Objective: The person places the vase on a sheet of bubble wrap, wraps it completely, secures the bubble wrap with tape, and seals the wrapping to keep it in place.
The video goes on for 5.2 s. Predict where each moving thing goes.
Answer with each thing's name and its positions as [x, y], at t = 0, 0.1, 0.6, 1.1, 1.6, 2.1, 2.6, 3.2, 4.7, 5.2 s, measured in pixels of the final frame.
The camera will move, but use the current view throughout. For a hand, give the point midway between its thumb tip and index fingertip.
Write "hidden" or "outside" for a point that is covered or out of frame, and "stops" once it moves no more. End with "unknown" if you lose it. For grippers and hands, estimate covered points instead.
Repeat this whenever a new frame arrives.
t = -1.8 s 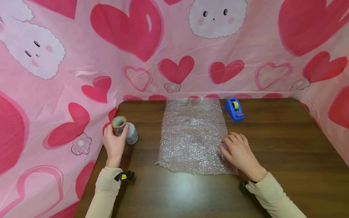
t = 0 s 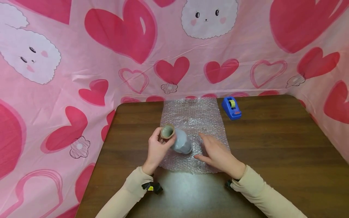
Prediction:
pale blue ceramic vase: [179, 140] [183, 143] [189, 146] [192, 150] [192, 157] [194, 157] [195, 155] [193, 154] stops
left hand: [172, 134] [175, 135] [181, 138] [177, 142] [192, 160] [193, 162] [192, 157] [193, 155] [194, 152] [195, 152]
right hand: [197, 147] [196, 148] [194, 150] [198, 154] [197, 160] [195, 158] [198, 156] [197, 155] [198, 159] [200, 152]

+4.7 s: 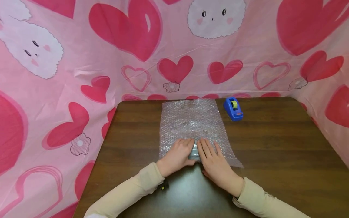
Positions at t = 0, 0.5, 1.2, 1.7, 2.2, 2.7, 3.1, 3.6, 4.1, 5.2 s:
right hand: [200, 159] [201, 152] [201, 153] [202, 155] [202, 154] [201, 150] [201, 154] stops

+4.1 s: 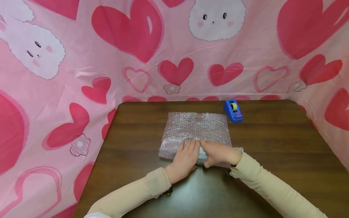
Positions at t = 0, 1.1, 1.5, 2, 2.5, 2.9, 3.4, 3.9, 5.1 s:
sheet of bubble wrap: [198, 137] [197, 139] [197, 142] [197, 145] stops

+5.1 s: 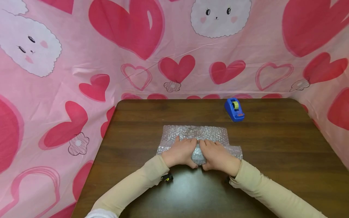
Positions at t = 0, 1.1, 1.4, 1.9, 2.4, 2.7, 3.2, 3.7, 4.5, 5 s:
left hand: [197, 157] [198, 154] [198, 155] [198, 152] [197, 153] [197, 152] [197, 153] [198, 152] [197, 149] [197, 153]

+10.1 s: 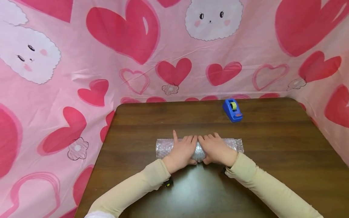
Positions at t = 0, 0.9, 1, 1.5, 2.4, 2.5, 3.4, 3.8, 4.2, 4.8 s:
sheet of bubble wrap: [199, 150] [199, 148] [199, 148] [199, 152] [193, 147] [194, 147] [188, 150] stops
left hand: [197, 151] [196, 150] [197, 150] [197, 154] [192, 148] [192, 148] [189, 143] [189, 144] [191, 142] [192, 142]
right hand: [203, 153] [201, 148] [201, 149] [204, 154] [222, 135] [226, 133] [239, 110] [238, 112] [239, 115] [245, 116]

